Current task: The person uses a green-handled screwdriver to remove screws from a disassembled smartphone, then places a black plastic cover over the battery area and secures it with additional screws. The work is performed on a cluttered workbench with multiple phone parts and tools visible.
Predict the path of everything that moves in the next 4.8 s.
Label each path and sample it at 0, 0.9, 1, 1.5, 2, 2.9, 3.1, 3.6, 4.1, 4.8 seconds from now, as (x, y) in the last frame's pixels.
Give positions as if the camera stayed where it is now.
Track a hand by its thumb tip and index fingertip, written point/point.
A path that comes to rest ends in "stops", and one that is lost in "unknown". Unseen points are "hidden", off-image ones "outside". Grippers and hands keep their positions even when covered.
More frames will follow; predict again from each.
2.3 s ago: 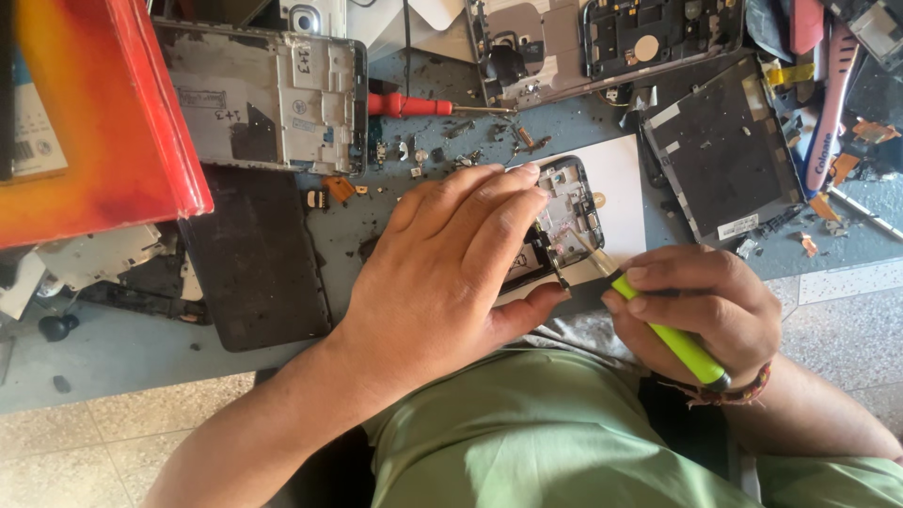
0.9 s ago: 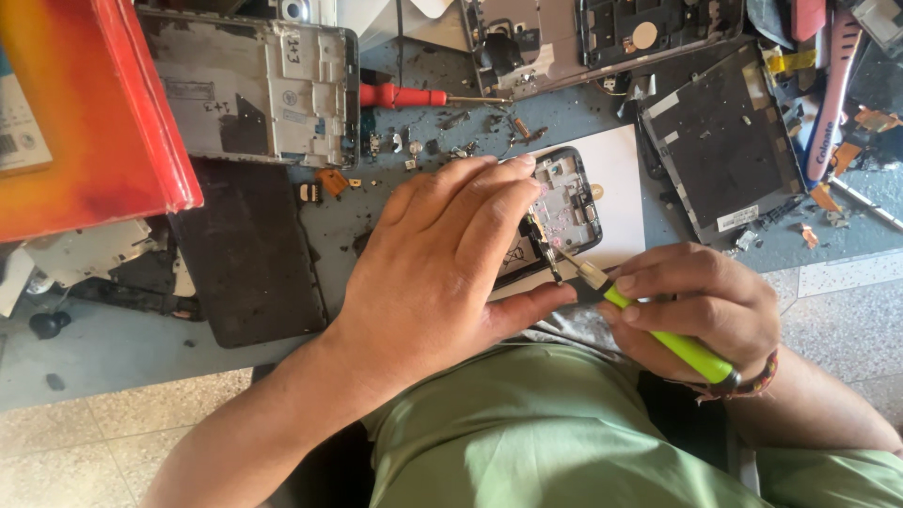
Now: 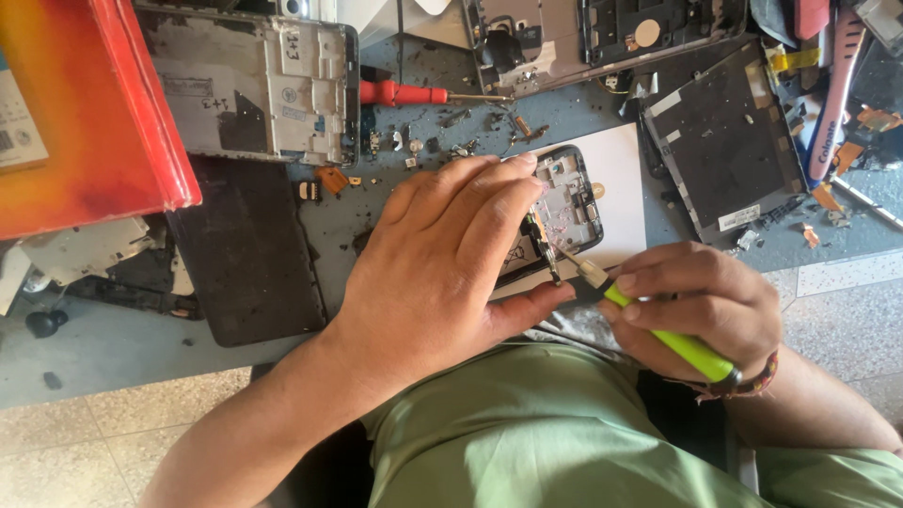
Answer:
green-handled screwdriver: (650, 320) (732, 297) (738, 293) (764, 305) (791, 278) (740, 303) (743, 301) (752, 307) (748, 307) (724, 294)
smartphone circuit board: (538, 233) (602, 194) (606, 196) (651, 239) (718, 227) (668, 264) (673, 266) (685, 264) (673, 261) (650, 256)
left hand: (557, 293)/(526, 185) (627, 253)/(606, 125) (631, 256)/(613, 129) (653, 303)/(648, 188) (724, 286)/(743, 166) (675, 320)/(678, 222) (681, 321)/(686, 222) (685, 320)/(690, 221) (677, 316)/(680, 217) (659, 312)/(657, 213)
right hand: (604, 301)/(634, 306) (676, 275)/(721, 277) (689, 274)/(736, 276) (701, 278)/(754, 286) (742, 259)/(790, 257) (703, 286)/(740, 289) (708, 282)/(745, 286) (708, 285)/(743, 289) (708, 287)/(742, 291) (683, 277)/(716, 281)

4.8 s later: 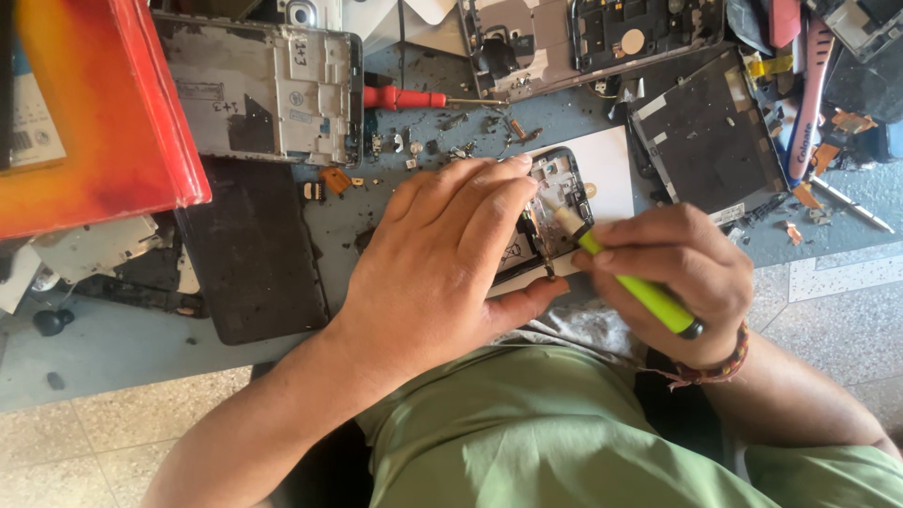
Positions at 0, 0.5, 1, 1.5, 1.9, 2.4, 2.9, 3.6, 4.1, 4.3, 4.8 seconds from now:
green-handled screwdriver: (621, 271) (659, 273) (627, 252) (628, 262) (627, 272) (634, 269) (664, 265) (671, 262) (658, 270) stops
smartphone circuit board: (533, 230) (564, 212) (533, 191) (536, 202) (534, 208) (546, 211) (547, 207) (548, 190) (550, 193) (547, 193) (540, 192)
left hand: (553, 291)/(527, 182) (575, 271)/(559, 162) (552, 258)/(526, 138) (556, 264)/(526, 150) (553, 270)/(525, 155) (562, 272)/(536, 157) (563, 267)/(537, 155) (567, 248)/(540, 137) (566, 249)/(540, 140) (564, 249)/(538, 140) (558, 249)/(530, 140)
right hand: (586, 257)/(609, 257) (615, 254)/(646, 253) (590, 237)/(616, 238) (591, 250)/(620, 253) (587, 256)/(616, 260) (592, 246)/(622, 258) (615, 245)/(654, 253) (625, 250)/(659, 244) (616, 249)/(646, 252) (614, 245)/(645, 248) (611, 244)/(638, 248)

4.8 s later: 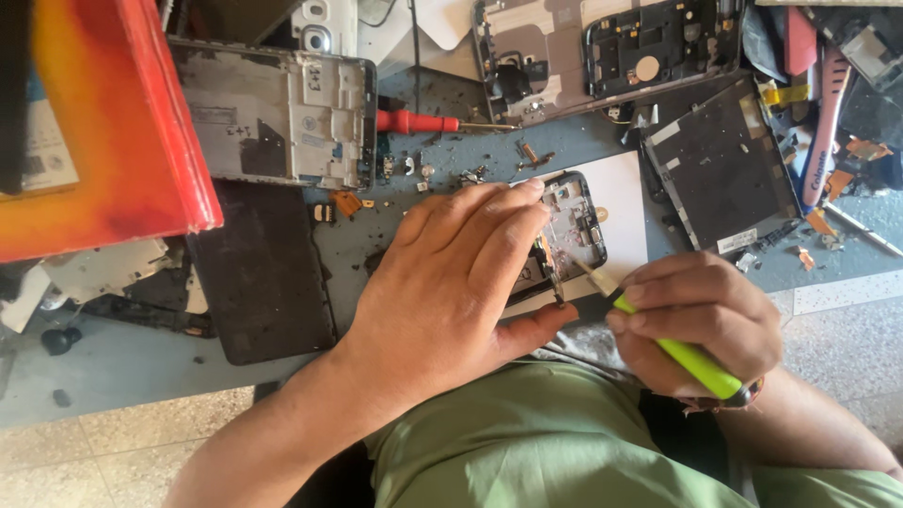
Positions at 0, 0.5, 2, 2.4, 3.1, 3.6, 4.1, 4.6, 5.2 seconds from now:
green-handled screwdriver: (659, 334) (659, 323) (646, 338) (663, 347) (670, 350) (668, 354) (665, 359) (657, 345) (675, 345)
smartphone circuit board: (545, 255) (542, 256) (538, 260) (540, 262) (543, 267) (544, 271) stops
left hand: (561, 311)/(535, 207) (559, 316)/(533, 209) (557, 318)/(530, 213) (558, 319)/(531, 215) (558, 322)/(532, 220) (557, 321)/(535, 224) stops
right hand: (616, 302)/(644, 310) (613, 299)/(642, 308) (600, 311)/(626, 319) (617, 328)/(645, 328) (619, 327)/(648, 331) (616, 334)/(647, 341) (619, 339)/(655, 344) (613, 321)/(643, 327) (628, 326)/(658, 332)

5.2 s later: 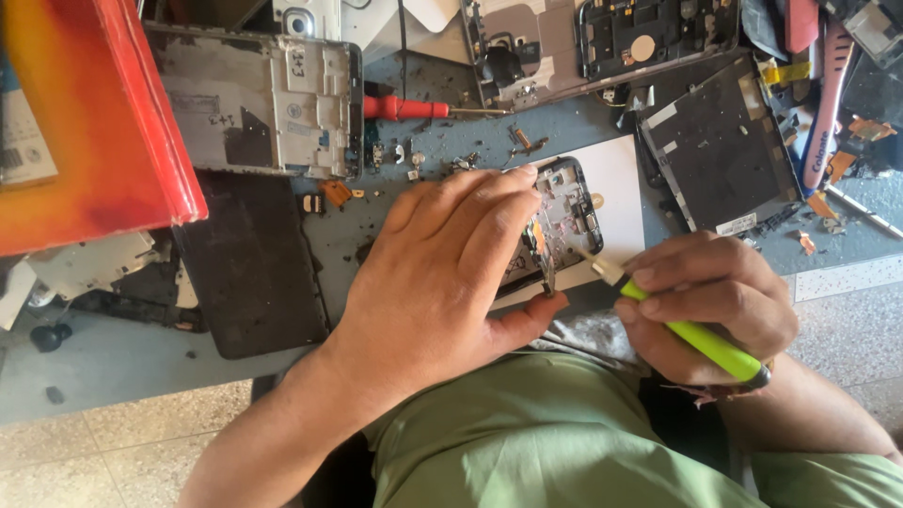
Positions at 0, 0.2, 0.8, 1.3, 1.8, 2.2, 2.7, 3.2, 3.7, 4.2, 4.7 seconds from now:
green-handled screwdriver: (670, 317) (672, 315) (658, 336) (652, 307) (626, 283) (650, 290) (655, 313) (645, 309) (779, 261) (732, 274) (623, 316)
right hand: (622, 300)/(653, 303) (636, 307)/(661, 304) (617, 330)/(616, 313) (601, 286)/(617, 274) (603, 274)/(594, 259) (608, 261)/(614, 257) (607, 290)/(625, 282) (600, 292)/(623, 291) (713, 204)/(716, 206) (670, 231)/(690, 233) (616, 295)/(616, 283)

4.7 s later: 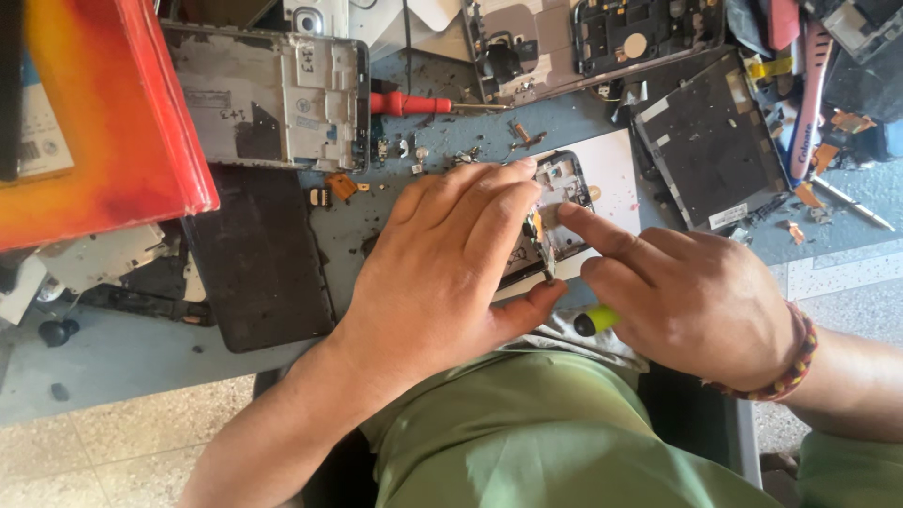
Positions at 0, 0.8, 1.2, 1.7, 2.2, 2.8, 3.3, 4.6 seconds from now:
green-handled screwdriver: (624, 309) (636, 294) (643, 292) (693, 288) (851, 313) (766, 279) (750, 256) (629, 232)
smartphone circuit board: (539, 234) (542, 233) (543, 234) (543, 234) (543, 228) (543, 222) (564, 199) (567, 203)
left hand: (555, 286)/(534, 183) (552, 286)/(535, 179) (553, 286)/(534, 181) (554, 284)/(528, 185) (556, 278)/(528, 174) (557, 277)/(530, 165) (558, 279)/(539, 149) (543, 263)/(545, 189)
right hand: (617, 289)/(617, 277) (588, 273)/(613, 265) (593, 274)/(616, 263) (631, 254)/(654, 250) (748, 274)/(767, 245) (795, 313)/(765, 273) (706, 231)/(738, 217) (578, 256)/(590, 232)

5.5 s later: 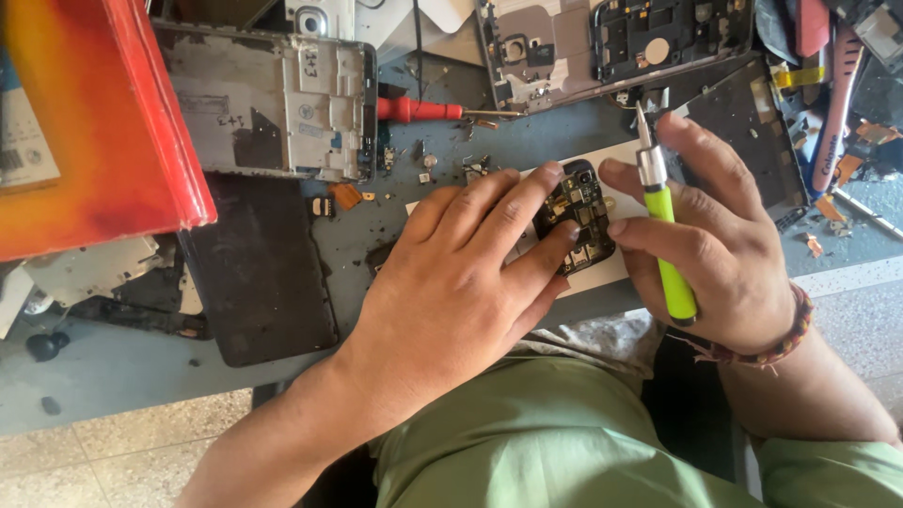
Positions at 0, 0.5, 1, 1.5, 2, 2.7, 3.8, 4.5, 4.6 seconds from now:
green-handled screwdriver: (663, 219) (641, 199) (682, 182) (769, 204) (740, 206) (730, 213) (779, 220) (770, 219) (770, 221)
left hand: (559, 284)/(559, 227) (558, 287)/(558, 231) (556, 286)/(555, 233) (558, 287)/(558, 231) (562, 291)/(562, 234) (565, 292)/(563, 235) (549, 264)/(539, 213) (572, 311)/(532, 222) (570, 311)/(529, 228)
right hand: (630, 225)/(628, 222) (615, 223)/(607, 200) (633, 189)/(652, 187) (686, 193)/(715, 189) (654, 196)/(687, 187) (645, 198)/(679, 193) (709, 199)/(733, 196) (690, 196)/(718, 194) (691, 196)/(719, 197)

